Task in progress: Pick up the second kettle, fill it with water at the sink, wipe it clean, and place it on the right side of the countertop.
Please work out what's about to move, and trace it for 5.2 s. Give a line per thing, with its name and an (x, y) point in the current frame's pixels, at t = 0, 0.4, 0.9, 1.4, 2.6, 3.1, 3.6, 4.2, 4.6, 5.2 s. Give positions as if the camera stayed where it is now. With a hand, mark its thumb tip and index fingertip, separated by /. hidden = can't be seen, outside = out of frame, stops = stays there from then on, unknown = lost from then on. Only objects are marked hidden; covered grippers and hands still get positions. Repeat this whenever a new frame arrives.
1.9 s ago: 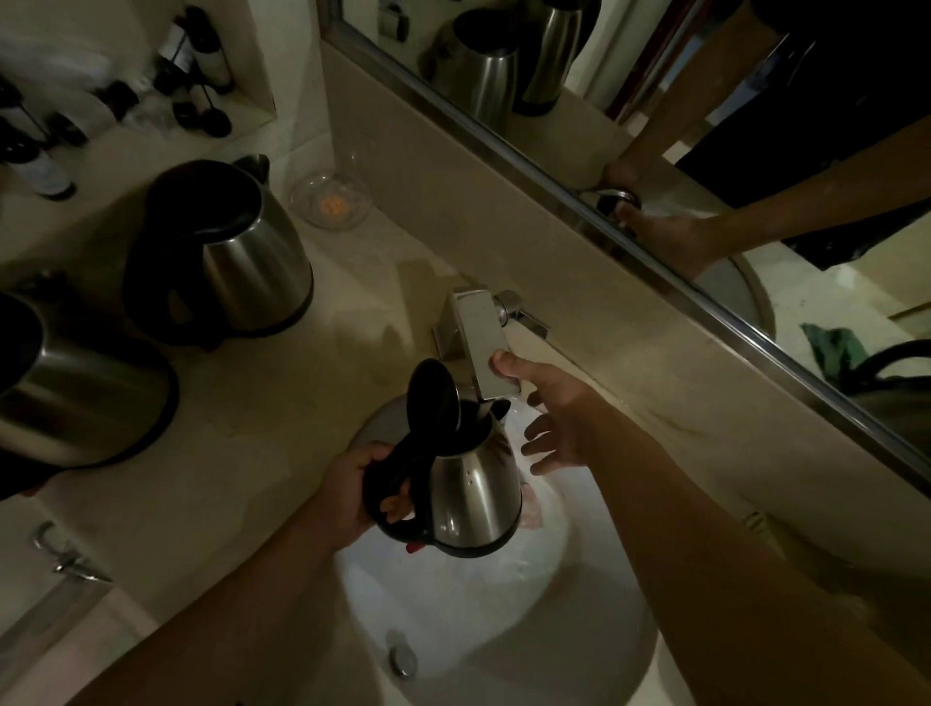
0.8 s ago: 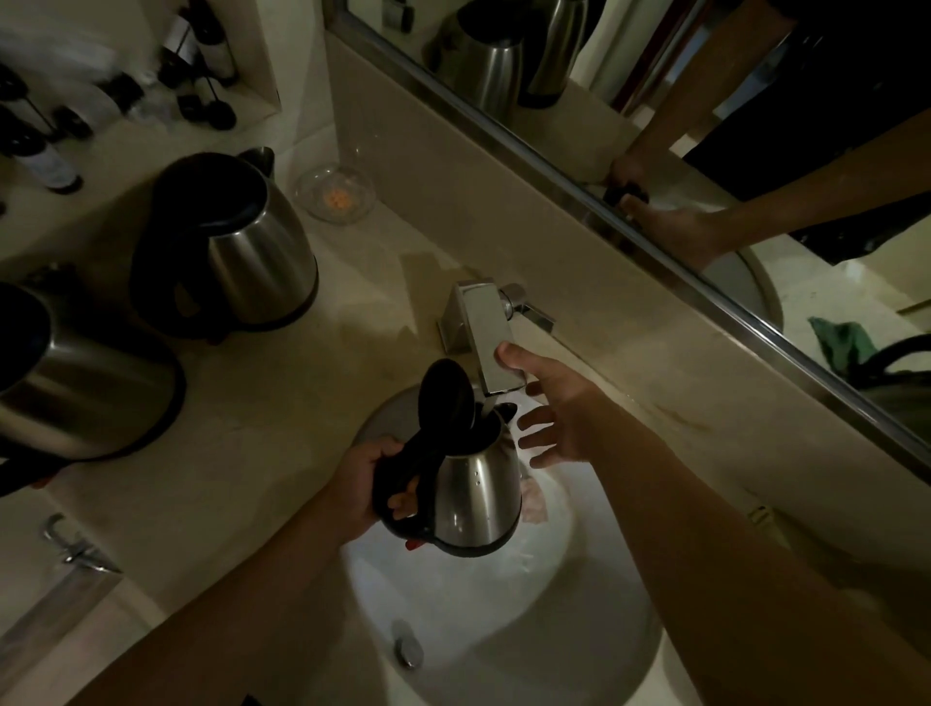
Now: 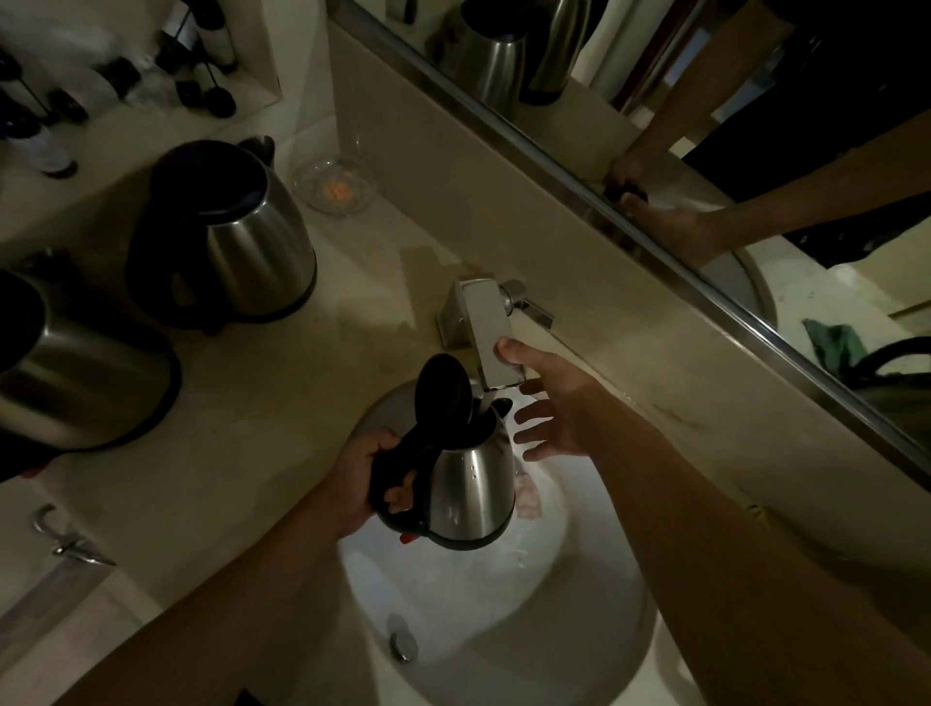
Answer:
steel kettle with black handle: (455, 476) (456, 479) (455, 474) (454, 475) (456, 477) (455, 477) (455, 476) (456, 476) (456, 477) (451, 508)
left hand: (403, 443)/(414, 475) (405, 444)/(416, 480) (406, 440)/(413, 477) (406, 443)/(415, 475) (410, 445)/(418, 471) (415, 447)/(421, 472) (408, 444)/(418, 476) (414, 448)/(421, 471) (412, 445)/(419, 470) (411, 480)/(394, 526)
right hand: (493, 352)/(513, 389) (495, 352)/(516, 388) (493, 352)/(513, 392) (495, 341)/(555, 341) (501, 349)/(543, 323) (501, 345)/(541, 320) (496, 334)/(540, 313) (506, 345)/(543, 319) (507, 345)/(543, 323) outside

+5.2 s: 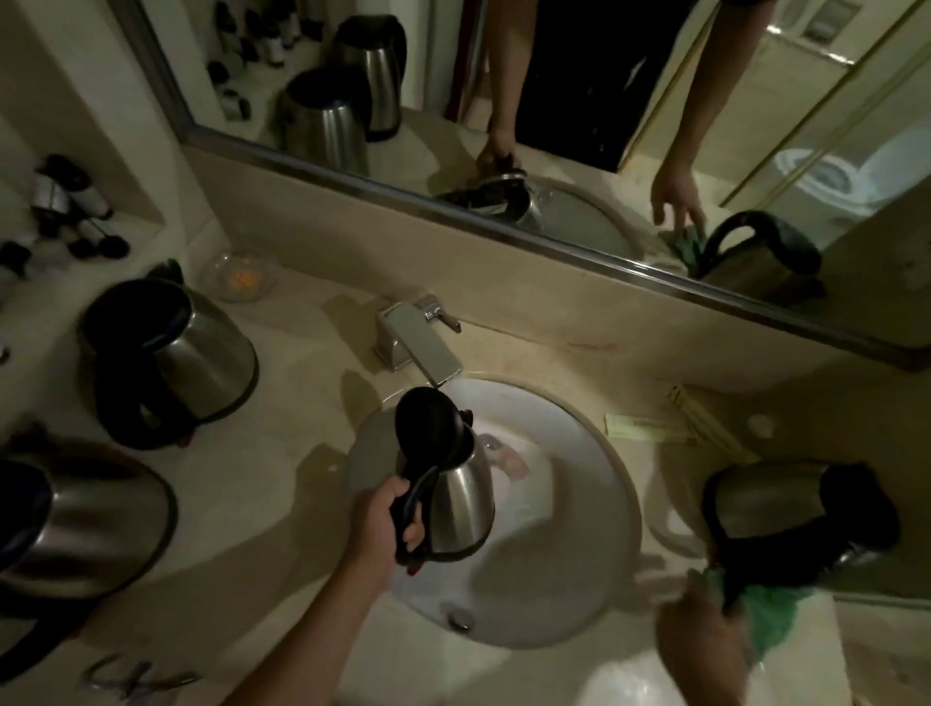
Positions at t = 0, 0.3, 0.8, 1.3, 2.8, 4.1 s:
steel kettle with black handle: (448, 488) (451, 518) (384, 629) (345, 666) outside outside
green cloth: (764, 611) (736, 607) (476, 660) (410, 582) (393, 636) (468, 556)
left hand: (408, 482)/(409, 521) (408, 513)/(397, 557) (357, 632)/(326, 688) outside (188, 655)/outside outside
right hand: (656, 597)/(678, 587) (655, 640)/(671, 633) (530, 604)/(523, 601) (426, 588)/(421, 566) (411, 677)/(532, 436) (490, 633)/(557, 416)

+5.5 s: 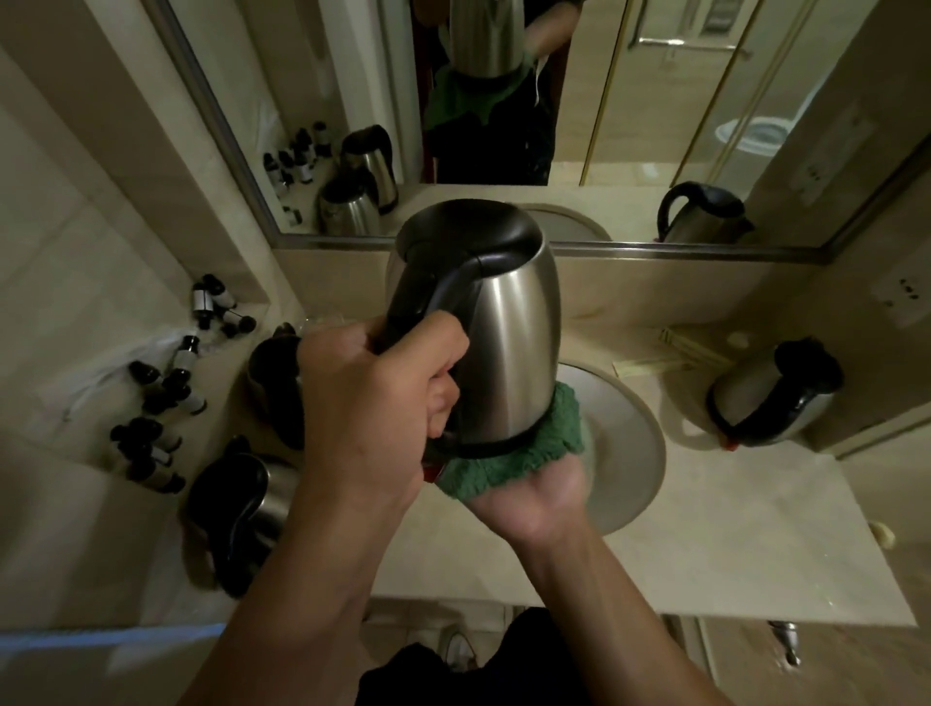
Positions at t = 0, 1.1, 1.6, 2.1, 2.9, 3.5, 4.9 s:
steel kettle with black handle: (480, 328) (516, 367) (500, 368) (496, 391) (481, 390) (483, 384) (490, 374)
green cloth: (524, 454) (614, 426) (646, 410) (561, 361) (565, 376) (581, 380) (566, 260)
left hand: (458, 342)/(432, 385) (456, 406)/(415, 443) (433, 404)/(407, 441) (459, 429)/(433, 458) (442, 432)/(407, 472) (437, 434)/(408, 467) (471, 417)/(435, 448)
right hand: (527, 384)/(452, 387) (552, 375)/(497, 376) (637, 364)/(605, 345) (587, 318)/(536, 293) (581, 326)/(541, 316) (581, 320)/(528, 328) (565, 291)/(527, 264)

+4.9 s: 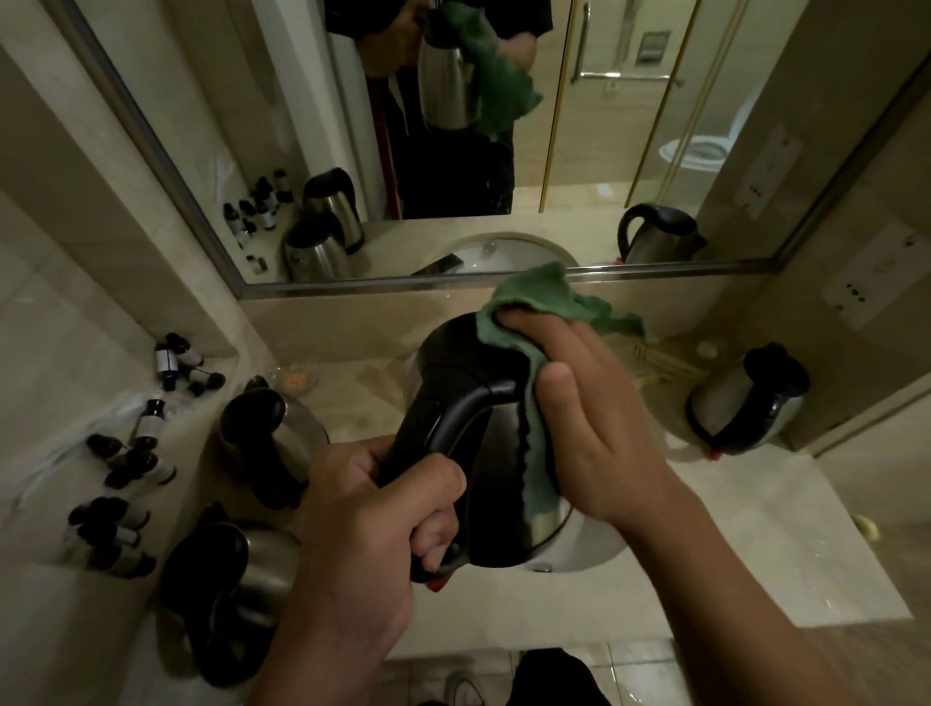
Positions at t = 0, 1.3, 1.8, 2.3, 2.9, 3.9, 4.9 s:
steel kettle with black handle: (477, 434) (505, 429) (550, 465) (521, 424) (541, 391) (708, 452) (675, 400)
green cloth: (541, 309) hidden hidden hidden (616, 472) (760, 482) (713, 481)
left hand: (463, 485)/(428, 518) (427, 469)/(379, 505) (452, 482)/(415, 501) (402, 453)/(380, 492) (506, 444)/(481, 483) (732, 483)/(733, 503) (718, 437)/(722, 446)

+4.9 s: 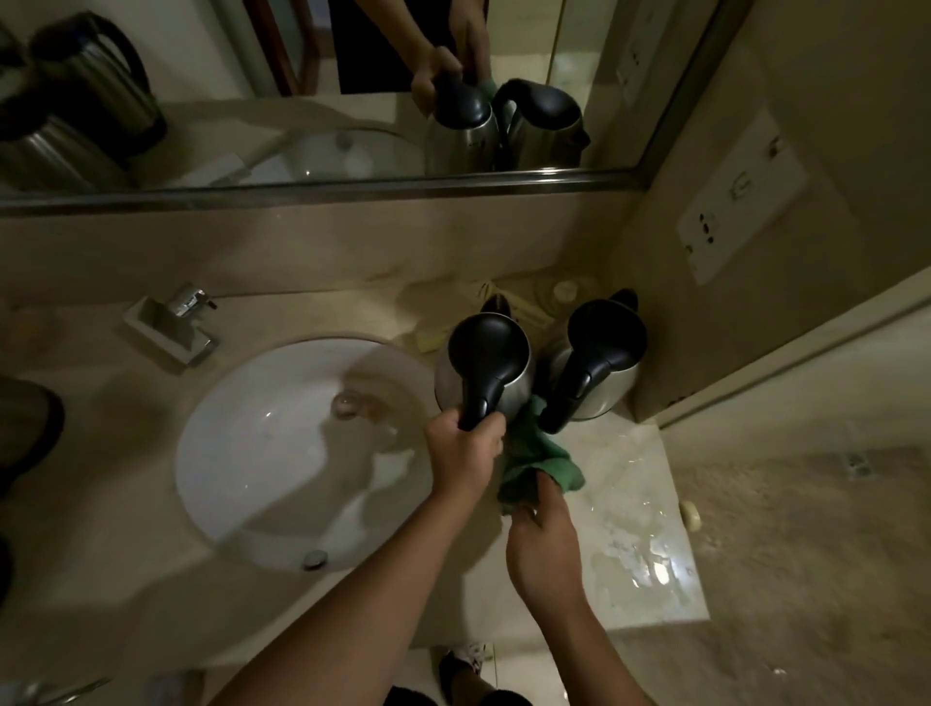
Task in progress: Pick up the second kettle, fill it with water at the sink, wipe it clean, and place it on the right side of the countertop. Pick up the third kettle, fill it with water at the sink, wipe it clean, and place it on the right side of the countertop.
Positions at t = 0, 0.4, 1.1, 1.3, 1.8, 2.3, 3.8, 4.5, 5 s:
steel kettle with black handle: (4, 571) (4, 571) (4, 571) (4, 571) outside (159, 505) (310, 444) stops
left hand: (499, 427)/(492, 443) (423, 470)/(413, 439) outside outside outside outside (159, 429)/(166, 442) (159, 431)/(163, 449) (163, 431)/(164, 450)
right hand: (521, 510)/(509, 480) (448, 491)/(425, 492) outside outside outside outside (169, 321)/(210, 348) (178, 334)/(256, 359) (171, 330)/(246, 353)

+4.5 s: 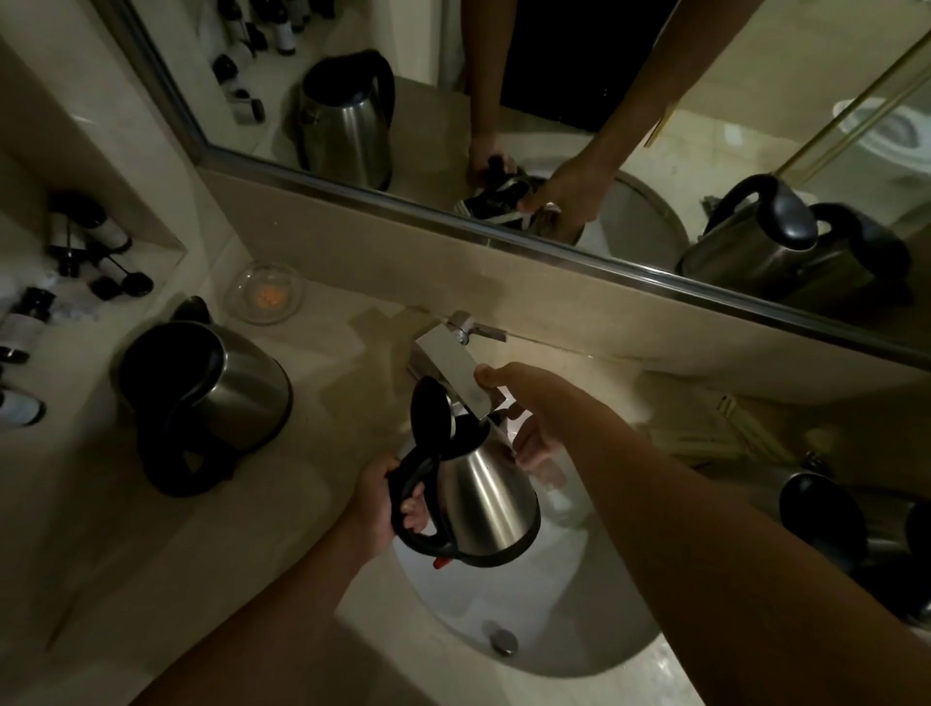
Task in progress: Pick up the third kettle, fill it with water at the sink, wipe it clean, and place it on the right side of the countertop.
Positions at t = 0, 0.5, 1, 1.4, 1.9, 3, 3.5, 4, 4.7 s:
left hand: (400, 464)/(413, 491) (404, 465)/(417, 495) (407, 468)/(418, 496) (407, 467)/(418, 495) (408, 466)/(420, 497) (425, 452)/(415, 497) stops
right hand: (473, 382)/(510, 416) (469, 376)/(507, 410) (476, 389)/(504, 402) (481, 390)/(482, 408) (486, 388)/(491, 400) (486, 385)/(494, 389) stops

